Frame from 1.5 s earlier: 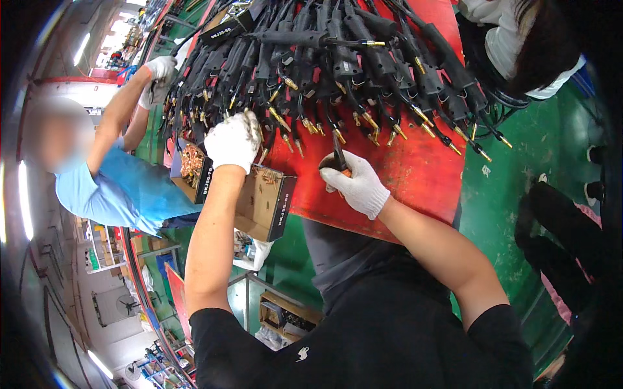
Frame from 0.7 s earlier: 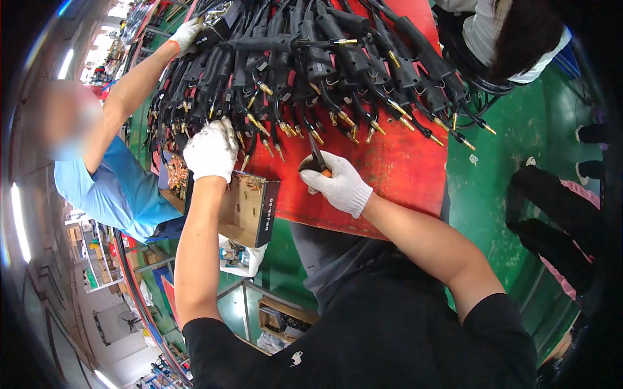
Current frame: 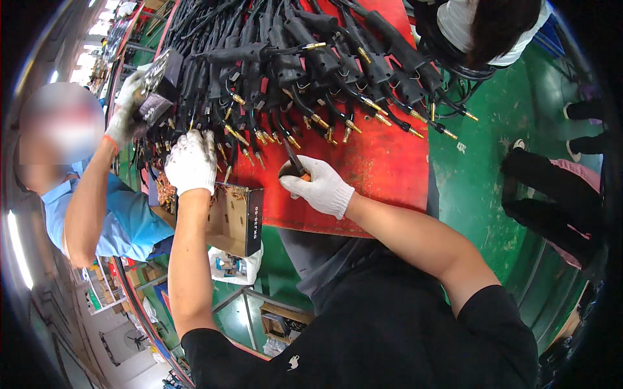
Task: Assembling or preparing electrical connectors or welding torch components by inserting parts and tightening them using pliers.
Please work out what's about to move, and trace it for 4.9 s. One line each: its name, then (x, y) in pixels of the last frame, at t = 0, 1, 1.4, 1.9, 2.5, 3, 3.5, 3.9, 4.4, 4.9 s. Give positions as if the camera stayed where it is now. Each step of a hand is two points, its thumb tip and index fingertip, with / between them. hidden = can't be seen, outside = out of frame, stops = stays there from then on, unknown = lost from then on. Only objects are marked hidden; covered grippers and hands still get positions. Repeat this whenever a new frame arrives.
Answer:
orange-handled needle-nose pliers: (297, 164) (305, 168) (399, 175) (386, 166) (361, 142) (366, 117) (374, 121) (397, 114) (393, 129) (385, 127)
black welding torch with brass tip: (356, 95) (356, 95) (355, 95) (335, 97) (317, 108) (316, 114) (322, 116) (358, 109) (346, 106) (342, 112)
left hand: (209, 131)/(198, 142) (242, 142)/(238, 139) (357, 106)/(362, 93) (346, 106)/(349, 90) (331, 112)/(331, 97) (325, 114)/(327, 102) (328, 118)/(336, 110) (354, 120)/(361, 109) (353, 118)/(353, 101) (349, 112)/(354, 105)
right hand: (286, 181)/(286, 179) (292, 178)/(288, 183) (393, 188)/(386, 175) (376, 187)/(368, 179) (362, 170)/(360, 160) (380, 144)/(386, 139) (384, 151)/(394, 144) (431, 105)/(426, 98) (382, 116)/(375, 134) (361, 124)/(364, 128)

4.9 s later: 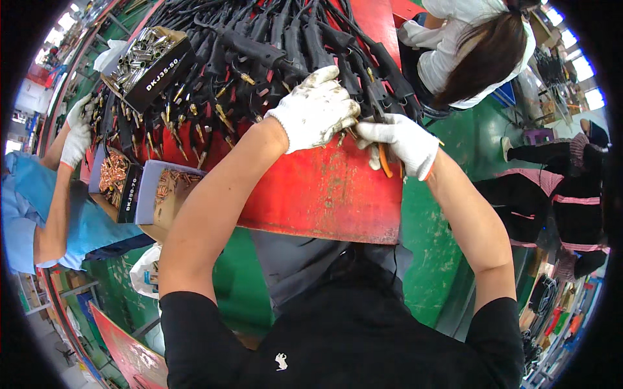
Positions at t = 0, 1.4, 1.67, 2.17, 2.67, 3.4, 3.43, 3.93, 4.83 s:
orange-handled needle-nose pliers: (382, 136) (387, 150) (383, 145) (378, 147) (386, 130) (388, 134) (389, 134) (385, 129) (381, 126)
black welding torch with brass tip: (343, 117) (357, 117) (353, 113) (352, 115) (354, 117) (353, 115) (354, 115) (351, 118) (348, 116)
left hand: (350, 118)/(354, 113) (358, 128)/(363, 119) (358, 125)/(361, 115) (359, 125)/(360, 115) (359, 124)/(361, 116) (357, 125)/(359, 119) (358, 125)/(359, 119) (357, 125)/(358, 119) (351, 124)/(355, 115)
right hand: (362, 129)/(360, 135) (378, 124)/(368, 126) (375, 117)/(366, 125) (372, 121)/(364, 127) (370, 124)/(367, 128) (372, 120)/(367, 127) (372, 121)/(367, 127) (367, 126)/(365, 128) (361, 126)/(360, 123)

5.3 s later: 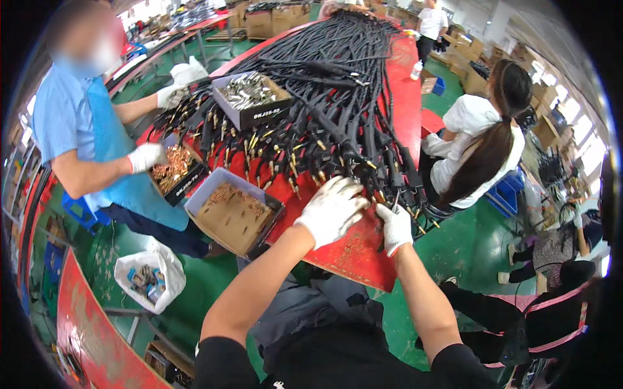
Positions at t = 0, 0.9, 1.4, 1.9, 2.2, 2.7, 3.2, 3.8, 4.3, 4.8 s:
orange-handled needle-nose pliers: (394, 208) (280, 196) (331, 201) (331, 203) (325, 206) (333, 231) (319, 261) (330, 224) (337, 208) (341, 209)
shallow cardboard box with a few copper tips: (234, 212) (231, 215) (197, 253) (128, 355) (134, 387) (127, 375) stops
left hand: (360, 214)/(364, 201) (235, 231)/(232, 227) (206, 289)/(196, 278) (150, 371)/(144, 368) (139, 382)/outside (287, 345)/(282, 349) (255, 345)/(248, 345) (226, 290)/(220, 284) (187, 233)/(189, 231) (257, 176)/(260, 174)
right hand: (380, 206)/(380, 207) (273, 196)/(272, 192) (323, 202)/(320, 196) (323, 206)/(319, 202) (320, 209)/(317, 205) (325, 240)/(322, 222) (319, 266)/(316, 246) (328, 230)/(330, 213) (330, 216)/(338, 199) (330, 216)/(334, 204)

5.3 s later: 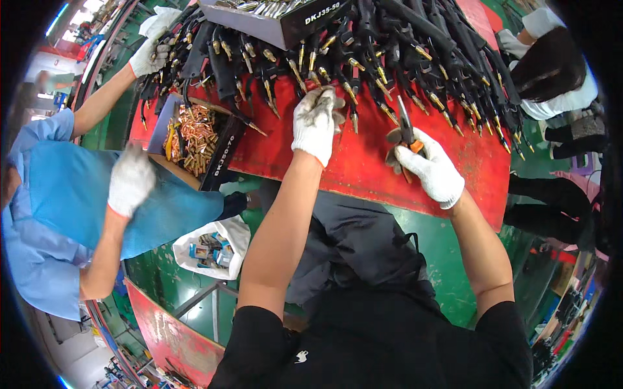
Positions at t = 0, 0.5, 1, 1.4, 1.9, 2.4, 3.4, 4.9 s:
orange-handled needle-nose pliers: (408, 135) (395, 151) (392, 128) (395, 123) (382, 117) (374, 113) (382, 103) (393, 97)
left hand: (332, 91)/(335, 89) (339, 95)/(345, 99) (337, 79)/(352, 94) (338, 78)/(350, 83) (336, 70)/(351, 73) (335, 70)/(353, 72) (347, 68)/(366, 62) (349, 61)/(360, 72)
right hand: (400, 149)/(393, 140) (389, 167)/(382, 163) (391, 147)/(395, 144) (401, 141)/(404, 134) (380, 135)/(380, 138) (374, 132)/(372, 137) (390, 114)/(394, 120) (405, 109)/(414, 103)

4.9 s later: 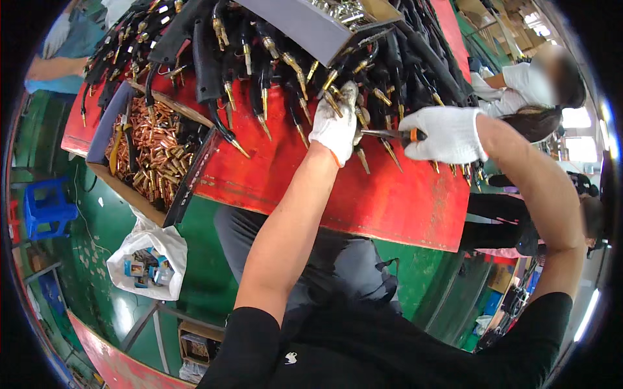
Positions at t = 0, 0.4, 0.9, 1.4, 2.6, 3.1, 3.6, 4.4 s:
orange-handled needle-nose pliers: (399, 135) (412, 137) (385, 139) (383, 142) (393, 145) (386, 140) (393, 143) (400, 195)
small copper contact tip: (365, 130) (365, 130) hidden hidden hidden (364, 123) (369, 122) (381, 203)
right hand: (414, 152)/(414, 144) (419, 158)/(420, 154) (367, 124)/(363, 135) (363, 119)/(366, 137) (374, 121)/(373, 135) (370, 119)/(369, 134) (374, 124)/(373, 137) (390, 208)/(401, 203)

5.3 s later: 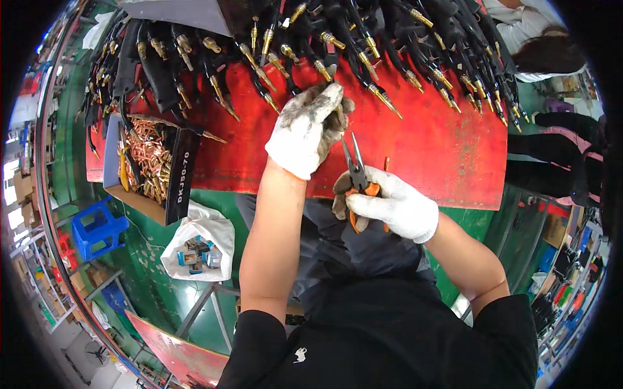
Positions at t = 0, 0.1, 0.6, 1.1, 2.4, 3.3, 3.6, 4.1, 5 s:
orange-handled needle-nose pliers: (358, 177) (357, 176) (353, 164) (352, 154) (375, 146) (386, 140) (401, 122) (399, 116) hidden
black welding torch with brass tip: (336, 109) (337, 108) (339, 102) (340, 98) (346, 89) (346, 98) (353, 92) (357, 76) hidden
left hand: (331, 91)/(343, 88) (331, 90)/(343, 88) (328, 89)/(347, 89) (332, 82)/(352, 86) (321, 52)/(357, 64) (333, 52)/(351, 70) (336, 51)/(354, 69) (337, 56)/(355, 63) (339, 63)/(357, 65)
right hand: (352, 197)/(342, 191) (352, 196)/(341, 189) (346, 182)/(336, 182) (342, 177)/(328, 172) (370, 172)/(369, 172) (385, 170)/(393, 170) (412, 154)/(427, 152) (378, 130)/(402, 122) (364, 123)/(365, 114)

